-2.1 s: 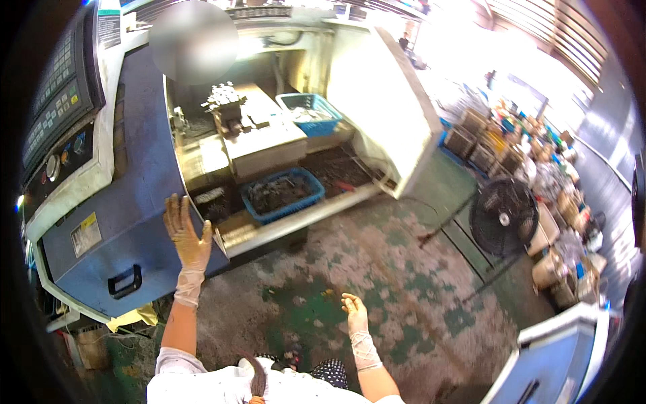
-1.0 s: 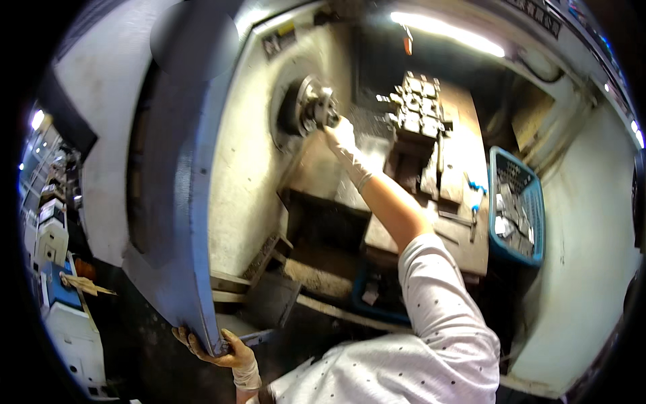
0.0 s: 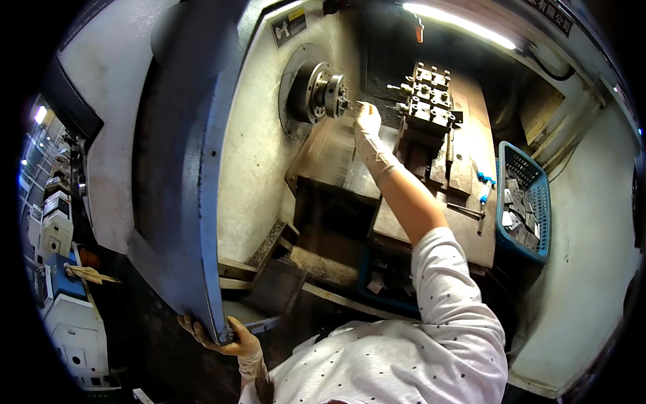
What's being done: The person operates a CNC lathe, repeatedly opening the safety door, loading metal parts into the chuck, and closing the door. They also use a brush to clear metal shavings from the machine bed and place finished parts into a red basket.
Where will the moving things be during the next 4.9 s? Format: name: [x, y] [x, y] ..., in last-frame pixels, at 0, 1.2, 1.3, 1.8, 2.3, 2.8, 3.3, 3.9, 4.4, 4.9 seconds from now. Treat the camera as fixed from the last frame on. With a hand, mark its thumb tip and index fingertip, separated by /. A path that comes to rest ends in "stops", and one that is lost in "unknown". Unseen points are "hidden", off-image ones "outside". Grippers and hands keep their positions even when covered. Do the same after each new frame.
steel chuck wrench: [361, 105] [339, 110] [344, 114] [348, 110] [345, 109] [341, 118] [346, 120] [343, 119] [342, 116] [347, 122]
left hand: [220, 321]/[192, 324] [228, 325]/[198, 329] [228, 325]/[198, 329] [223, 325]/[193, 329] [220, 326]/[192, 330] [230, 327]/[194, 325] [330, 128]/[311, 107] [340, 83]/[336, 79] [342, 83]/[337, 86] [338, 82]/[336, 78]
right hand: [358, 106]/[355, 108] [346, 106]/[349, 102] [349, 111]/[351, 109] [348, 105]/[347, 105] [347, 104]/[348, 105] [337, 118]/[332, 119] [329, 127]/[329, 126] [327, 132]/[329, 136] [324, 136]/[331, 137] [347, 127]/[347, 132]

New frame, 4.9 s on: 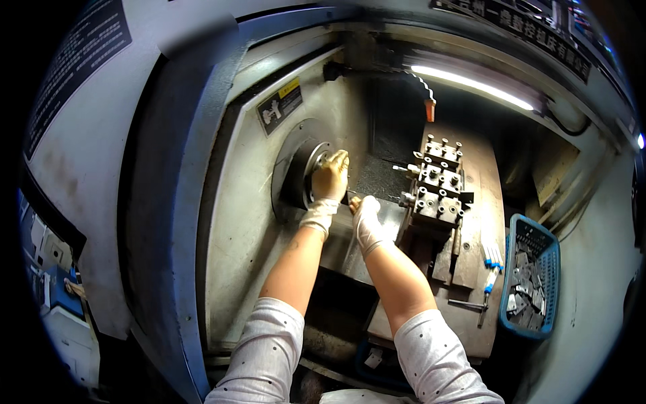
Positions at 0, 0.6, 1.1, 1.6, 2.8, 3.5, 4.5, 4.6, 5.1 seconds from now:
steel chuck wrench: [355, 201] [338, 214] [346, 221] stops
flat square metal plate: hidden [335, 198] [345, 183] [349, 186] [372, 174] [468, 361] hidden hidden hidden
left hand: [346, 158]/[344, 152] [338, 162]/[340, 152] [309, 231]/[307, 219] [320, 214]/[318, 201] [361, 176]/[360, 171] [480, 340]/[492, 324] [359, 373]/[362, 366] [375, 372]/[376, 366] [382, 386]/[381, 380]
right hand: [356, 200]/[356, 205] [340, 230]/[332, 223] [357, 180]/[348, 182] [338, 195]/[352, 172] [405, 287]/[404, 269] [454, 379]/[457, 372] [443, 332]/[445, 326] [434, 345]/[430, 342] [397, 393]/[397, 385]

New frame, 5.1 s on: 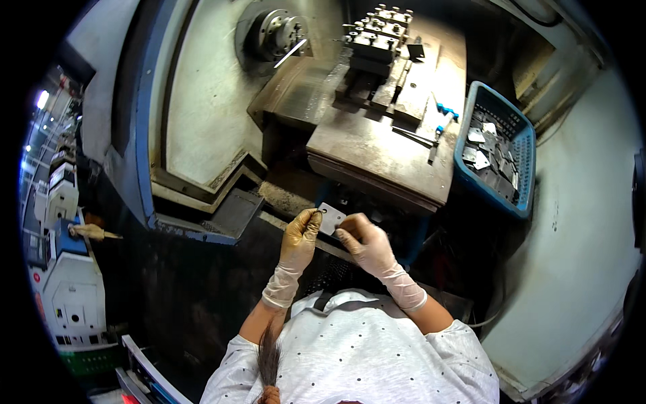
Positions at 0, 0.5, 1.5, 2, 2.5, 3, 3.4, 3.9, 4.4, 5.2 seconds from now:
steel chuck wrench: [291, 54] [291, 54] [291, 54] [291, 54] [291, 54] [288, 53] [325, 16] [303, 68] [321, 24] [320, 64]
flat square metal plate: [330, 218] [322, 197] [299, 35] [295, 31] [296, 38] [299, 40] [303, 38] [304, 44] [310, 40] hidden
left hand: [321, 218]/[324, 214] [326, 195]/[322, 189] [294, 29]/[297, 16] [300, 19]/[292, 21] [294, 43]/[279, 20] [298, 44]/[290, 24] [300, 45]/[289, 24] [304, 52]/[282, 38] [307, 53]/[287, 36] [312, 24]/[296, 3]
right hand: [340, 233]/[342, 226] [336, 198]/[336, 196] [356, 195]/[352, 189] [365, 206]/[360, 203] [335, 169]/[328, 167] [299, 69]/[306, 50] [321, 28]/[322, 30] [301, 82]/[302, 90] [326, 44]/[319, 36] [321, 67]/[323, 72]

